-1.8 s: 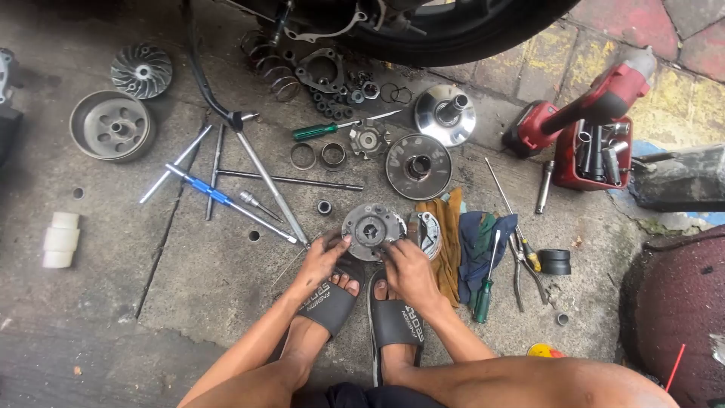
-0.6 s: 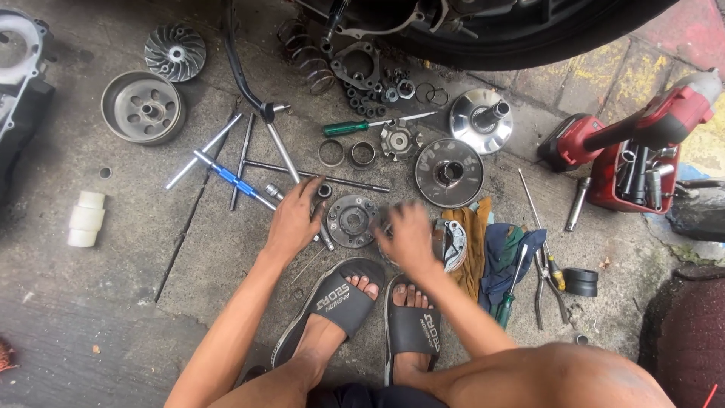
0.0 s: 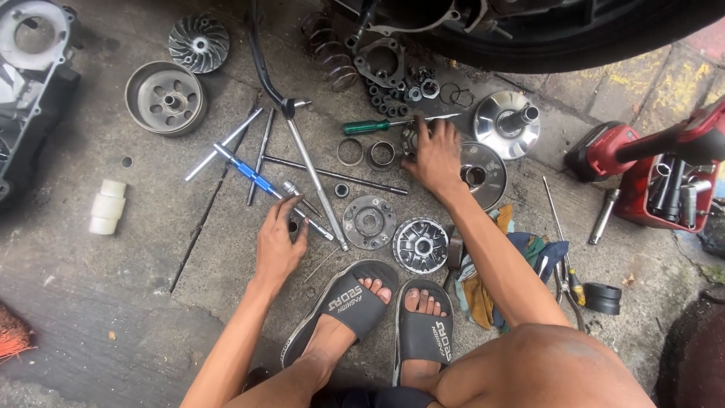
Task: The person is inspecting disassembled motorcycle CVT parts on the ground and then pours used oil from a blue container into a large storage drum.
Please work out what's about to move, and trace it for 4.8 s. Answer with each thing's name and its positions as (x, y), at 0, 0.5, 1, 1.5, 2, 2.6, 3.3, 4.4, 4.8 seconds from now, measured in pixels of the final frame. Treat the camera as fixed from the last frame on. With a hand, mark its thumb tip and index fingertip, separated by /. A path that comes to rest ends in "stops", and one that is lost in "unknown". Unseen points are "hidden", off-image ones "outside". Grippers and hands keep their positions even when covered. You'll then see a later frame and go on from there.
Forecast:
lobed metal ramp plate: (417, 138) (403, 164) (372, 224) stops
bundle of orange and blue rags: (510, 266) (510, 266) (510, 266) (510, 266) (510, 266) (510, 266) (510, 266) (530, 252) (445, 197)
pliers and thin screwdriver bunch: (565, 279) (565, 279) (565, 279) (565, 279) (565, 279) (565, 279) (565, 279) (565, 279) (556, 257)
left hand: (307, 221)/(302, 196) (305, 228)/(298, 205) (311, 233)/(305, 210) (309, 233)/(305, 208) (284, 233)/(273, 213) (289, 230)/(284, 205) (284, 231)/(276, 207) (568, 256)/(524, 212) (474, 180)/(453, 191)
right hand: (401, 166)/(421, 118) (385, 194)/(412, 141) (369, 258)/(378, 204) (373, 252)/(370, 204) (483, 267)/(502, 255) (503, 298)/(526, 287) (526, 331)/(540, 327) (570, 281)/(559, 249) (542, 272)/(563, 254)

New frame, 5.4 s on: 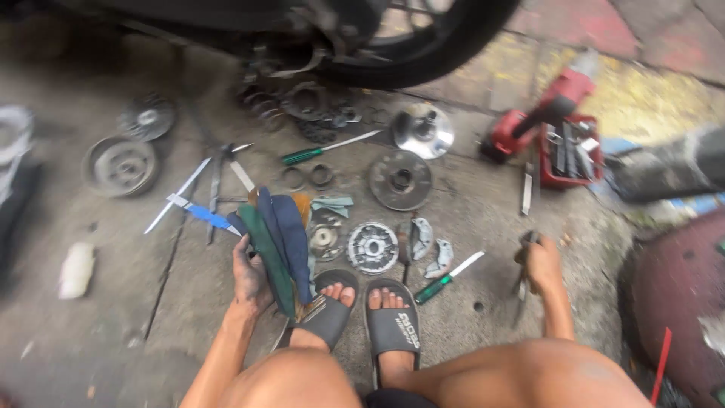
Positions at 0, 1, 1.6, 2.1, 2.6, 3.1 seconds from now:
bundle of orange and blue rags: (278, 244) (119, 336) stops
pliers and thin screwdriver bunch: (527, 255) (193, 245) (107, 364) (90, 344) (72, 329) (72, 329)
small white plastic bottle: (76, 271) (76, 271) (76, 271) (76, 271) (76, 271) (48, 193)
left hand: (247, 223)/(284, 227) (116, 304)/(163, 279) (122, 357)/(124, 368) (95, 342)/(65, 347) (187, 259)/(168, 261) (257, 208)/(214, 223)
right hand: (522, 245)/(519, 248) (168, 261)/(186, 253) (174, 297)/(193, 285) (261, 232)/(273, 216) (479, 200)/(486, 192) (499, 267)/(492, 269)

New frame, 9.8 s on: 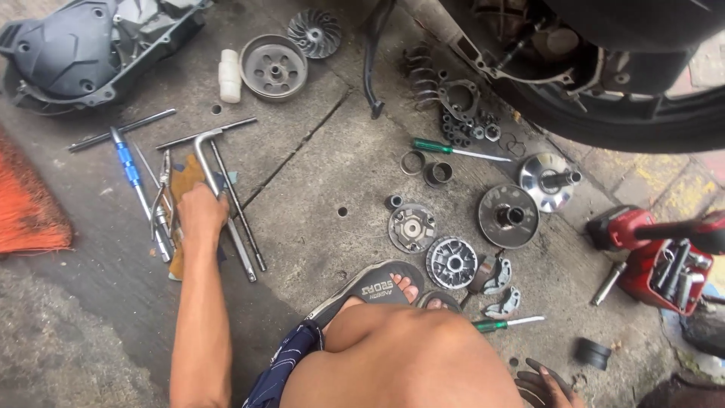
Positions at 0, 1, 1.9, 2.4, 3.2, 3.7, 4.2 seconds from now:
short steel socket: (393, 202) (381, 190) (213, 213) stops
left hand: (223, 199)/(215, 201) (391, 198)/(385, 184) (344, 179)/(337, 155) (400, 199)/(403, 175) (400, 248)/(424, 196) (348, 214)/(356, 209) (315, 214)/(321, 207)

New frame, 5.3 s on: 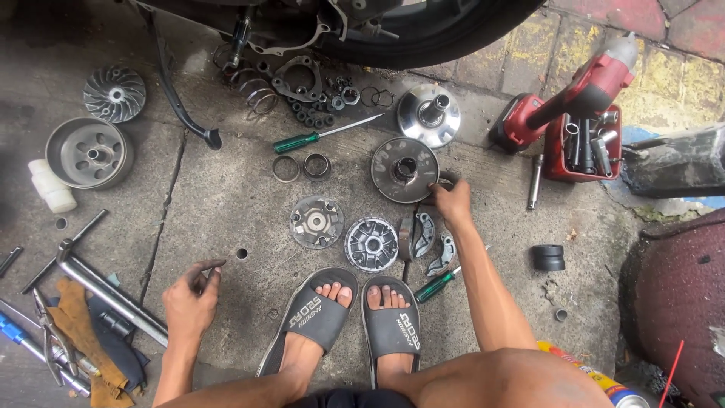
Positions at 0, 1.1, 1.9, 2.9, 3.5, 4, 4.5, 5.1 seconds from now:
green-handled flat screwdriver: (446, 278) (446, 278) (458, 274) (423, 267) (415, 266) (399, 261) (394, 255) (439, 316)
dull metal pulley disc with hub: (404, 170) (347, 228) (329, 227) (294, 238) (307, 228) (305, 214) (304, 212) (390, 279)
left hand: (214, 273)/(214, 263) (292, 177)/(360, 175) (272, 197)/(327, 184) (190, 164)/(277, 163) (215, 164)/(297, 160) (227, 179)/(282, 136) (227, 183)/(280, 141) (363, 240)/(367, 250)
right hand: (429, 183)/(440, 173) (410, 210)/(408, 205) (444, 276)/(448, 280) (444, 302)/(457, 252) (436, 295)/(446, 258) (413, 289)/(420, 254) (406, 281)/(420, 269) (436, 328)/(444, 337)

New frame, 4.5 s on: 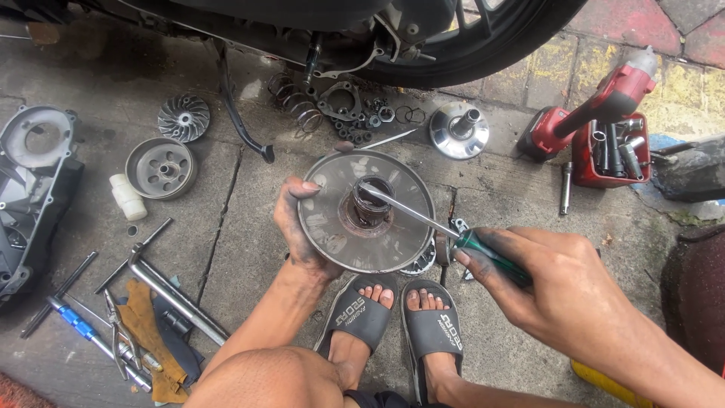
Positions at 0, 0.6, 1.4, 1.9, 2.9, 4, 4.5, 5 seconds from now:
green-handled flat screwdriver: (458, 237) (480, 320) (458, 345) (493, 318) (389, 221) (498, 263) stops
dull metal pulley disc with hub: (366, 211) (428, 287) (426, 310) (420, 304) (350, 253) (286, 245) (286, 235) (290, 236)
left hand: (311, 182)/(350, 149) (403, 248)/(404, 260) (431, 280)/(425, 285) (419, 265)/(414, 269) (333, 203)/(336, 202) (224, 231)/(250, 225) (250, 240)/(244, 231) (256, 234)/(249, 236)
right hand: (465, 264)/(475, 255) (478, 333)/(486, 342) (462, 352)/(472, 377) (480, 331)/(491, 350) (377, 255)/(406, 254) (501, 272)/(513, 265) (503, 276)/(511, 273) (510, 279)/(517, 277)

